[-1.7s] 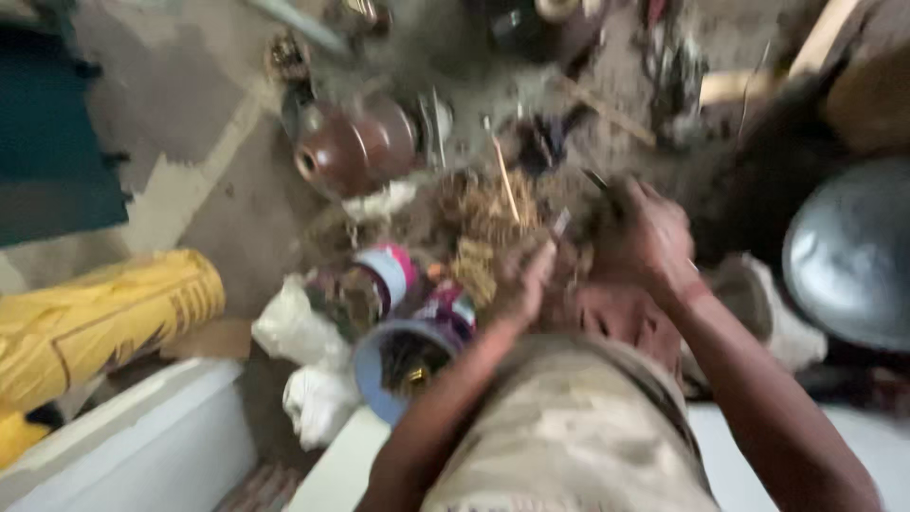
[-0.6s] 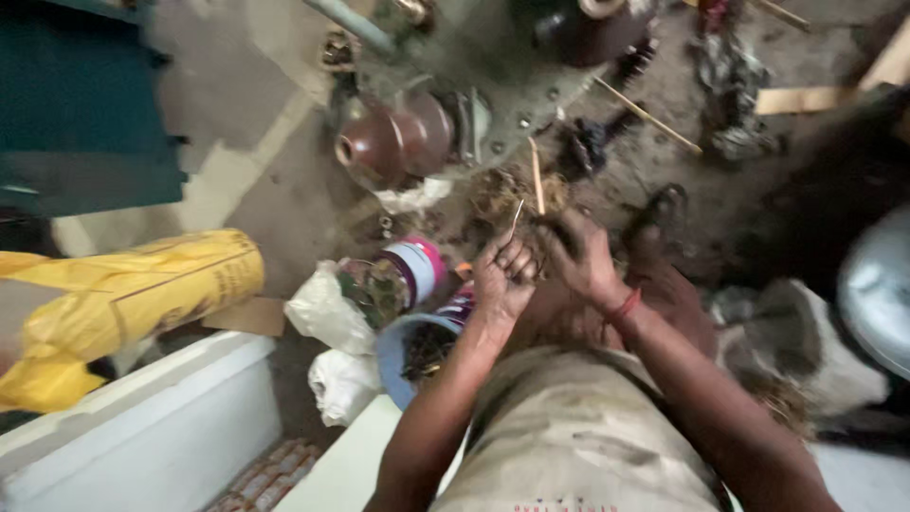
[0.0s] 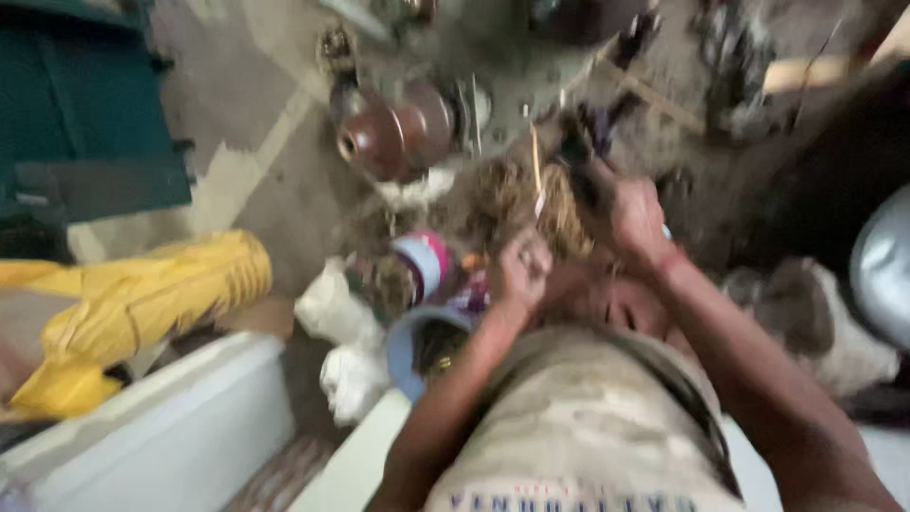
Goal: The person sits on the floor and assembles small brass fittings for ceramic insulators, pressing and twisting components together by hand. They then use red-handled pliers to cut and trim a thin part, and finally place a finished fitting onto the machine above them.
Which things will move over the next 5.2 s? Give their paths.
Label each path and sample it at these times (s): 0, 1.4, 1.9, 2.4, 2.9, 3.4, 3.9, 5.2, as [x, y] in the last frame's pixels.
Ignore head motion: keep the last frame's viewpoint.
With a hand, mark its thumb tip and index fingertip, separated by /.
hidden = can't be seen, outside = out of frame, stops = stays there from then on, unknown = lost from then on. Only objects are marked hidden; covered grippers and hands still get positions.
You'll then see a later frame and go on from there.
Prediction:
red-handled pliers: hidden outside outside [805, 208] [704, 216] [729, 217] [798, 249] [836, 247]
thin lead wire: [539, 206] [550, 192] [582, 189] [651, 164] [632, 179] [641, 183] [672, 222] [683, 207]
dark metal hand tool: [579, 159] outside hidden hidden hidden hidden hidden hidden
left hand: [522, 229]/[522, 225] [561, 212]/[561, 199] [583, 199]/[593, 195] [644, 184]/[648, 163] [631, 204]/[631, 177] [645, 208]/[643, 184] [671, 253]/[668, 221] [702, 235]/[702, 194]
right hand: [570, 215]/[563, 194] outside outside [791, 262]/[787, 247] [708, 257]/[692, 216] [729, 247]/[729, 231] [812, 305]/[793, 302] [867, 306]/[815, 272]

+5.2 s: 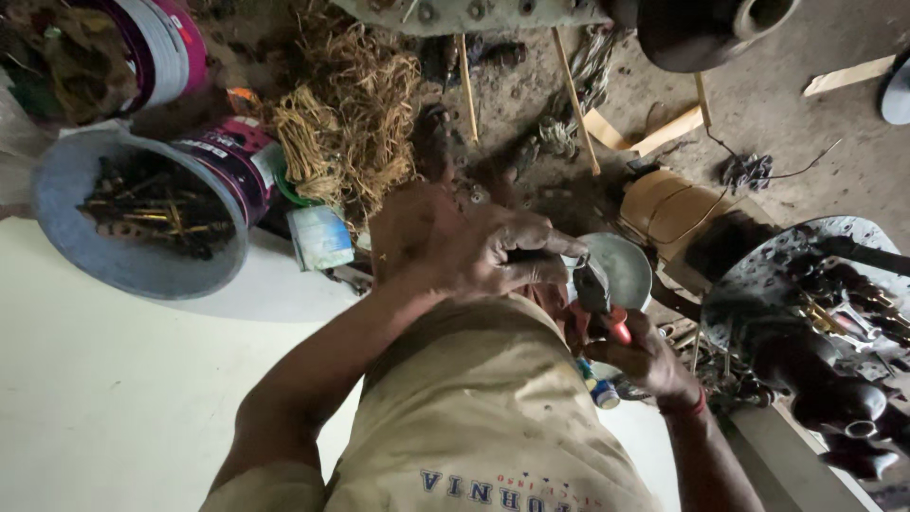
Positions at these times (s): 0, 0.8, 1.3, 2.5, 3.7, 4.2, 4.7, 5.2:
red-handled pliers: [603, 309] [611, 291] [615, 307] [639, 309] [653, 256] [660, 269] [678, 265] [691, 280]
thin lead wire: [580, 262] [597, 239] [589, 257] [511, 251] stops
thin lead wire: hidden hidden hidden hidden [657, 210] [669, 233] [695, 222] [694, 247]
left hand: [561, 277]/[582, 246] [585, 258]/[592, 229] [556, 278]/[587, 245] [617, 252]/[634, 216] [639, 226]/[653, 200] [647, 248]/[665, 229] [668, 239]/[685, 219] [672, 265]/[685, 245]
right hand: [592, 350]/[580, 316] [578, 318]/[583, 295] [614, 352]/[597, 333] [630, 333]/[624, 302] [624, 279]/[619, 260] [647, 306]/[639, 286] [652, 289]/[651, 280] [681, 318]/[672, 302]

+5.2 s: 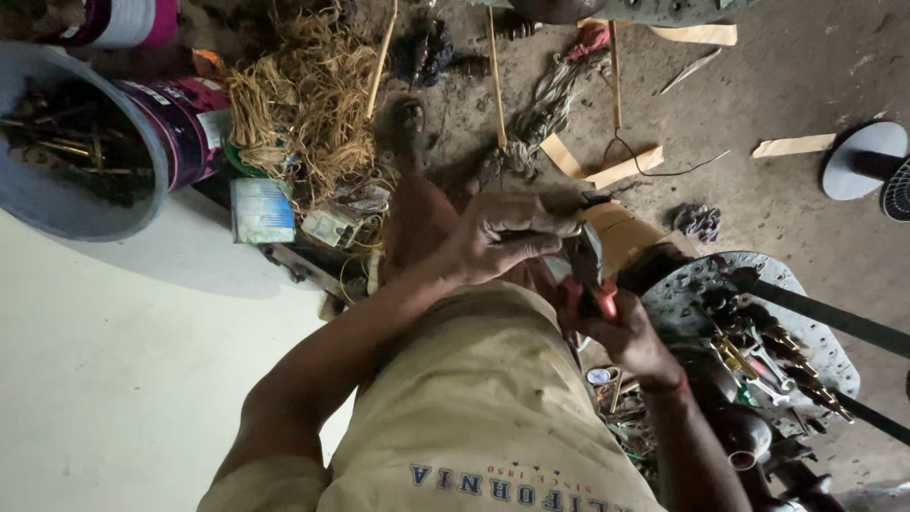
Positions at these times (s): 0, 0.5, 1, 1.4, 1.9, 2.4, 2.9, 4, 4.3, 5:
red-handled pliers: [591, 282] [595, 283] [590, 276] [599, 292] [612, 299] [609, 283] [601, 283] [626, 314] [620, 290] [616, 199]
thin lead wire: [579, 230] [583, 230] [581, 221] [577, 238] [585, 244] [591, 228] [591, 224] [561, 217] stops
thin lead wire: [717, 156] [717, 156] [717, 156] [717, 156] [717, 156] [717, 156] [717, 156] [685, 152] [678, 152] [633, 145]
left hand: [557, 249]/[569, 226] [568, 244]/[578, 222] [565, 235]/[575, 210] [567, 260]/[581, 219] [571, 261]/[586, 236] [586, 244]/[598, 215] [585, 237]/[589, 214] [663, 277]/[681, 259] [675, 145]/[677, 142] [607, 160]/[622, 139]
right hand: [580, 321]/[573, 304] [575, 323]/[563, 294] [564, 309]/[561, 292] [588, 336]/[579, 317] [607, 347]/[593, 316] [592, 323]/[580, 305] [573, 317]/[564, 292] [591, 325]/[596, 312] [586, 300]/[588, 296] [592, 222]/[605, 202]

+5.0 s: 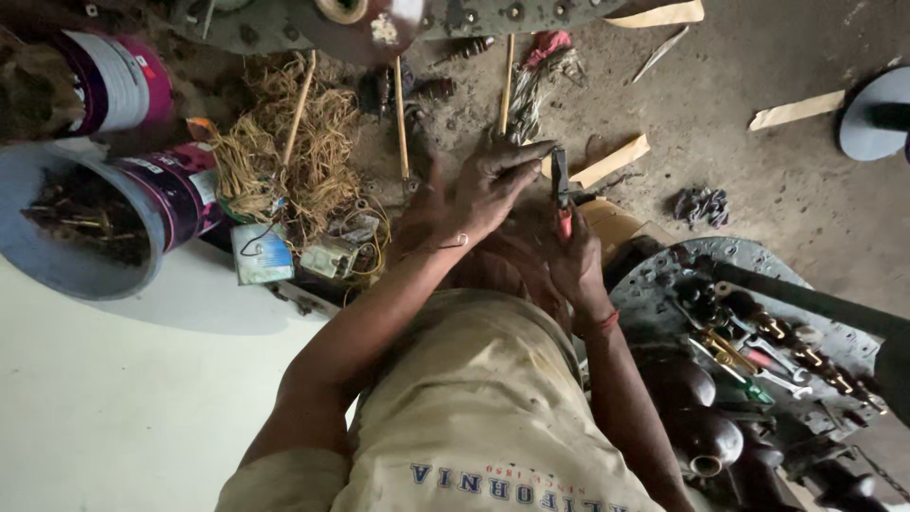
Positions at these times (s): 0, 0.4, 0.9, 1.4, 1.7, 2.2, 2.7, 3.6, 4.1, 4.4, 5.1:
red-handled pliers: [562, 203] [572, 208] [585, 232] [579, 225] [592, 239] [592, 234] [585, 243] [578, 233] [609, 254] [578, 237] [663, 288]
thin lead wire: [549, 151] [566, 138] [562, 166] [560, 163] [559, 171] [558, 167] [562, 174] [569, 169] [557, 191] [554, 174] hidden
left hand: [536, 168]/[548, 145] [551, 168]/[562, 146] [547, 201]/[564, 171] [561, 186]/[577, 159] [562, 197]/[579, 165] [562, 187]/[574, 161] [566, 199]/[580, 176] [573, 187]/[580, 168] [564, 206]/[571, 183] [553, 192]/[558, 160] [531, 209]/[533, 199]
right hand: [541, 229]/[553, 207] [559, 232]/[564, 220] [588, 272]/[572, 263] [562, 256]/[562, 241] [596, 287]/[580, 253] [588, 281]/[578, 248] [582, 289]/[575, 270] [570, 268]/[564, 241] [617, 311]/[604, 282] [573, 284]/[569, 256] [642, 279]/[644, 284]

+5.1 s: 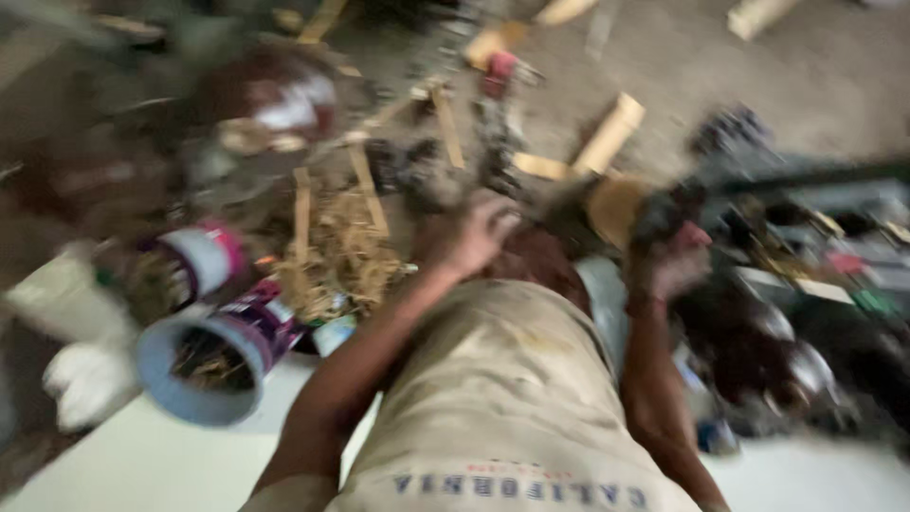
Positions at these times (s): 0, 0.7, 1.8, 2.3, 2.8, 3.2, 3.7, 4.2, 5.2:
red-handled pliers: [690, 232] hidden [676, 248] stops
brass threaded stud: hidden [343, 9] [488, 188] [483, 211] [482, 224] [492, 221] [480, 193] [478, 214] [483, 190]
left hand: [512, 215]/[512, 206] [394, 288]/[391, 268] [431, 217]/[442, 188] [455, 233]/[447, 213] [459, 247]/[451, 224] [468, 245]/[457, 228] [461, 217]/[449, 191] [473, 245]/[455, 197] [504, 211]/[500, 214]
right hand: [673, 232]/[681, 236] [363, 12]/outside [471, 210]/[473, 184] [509, 224]/[509, 208] [508, 236]/[509, 223] [519, 231]/[519, 219] [507, 204]/[502, 190] [534, 212]/[530, 201] [526, 218]/[520, 211]

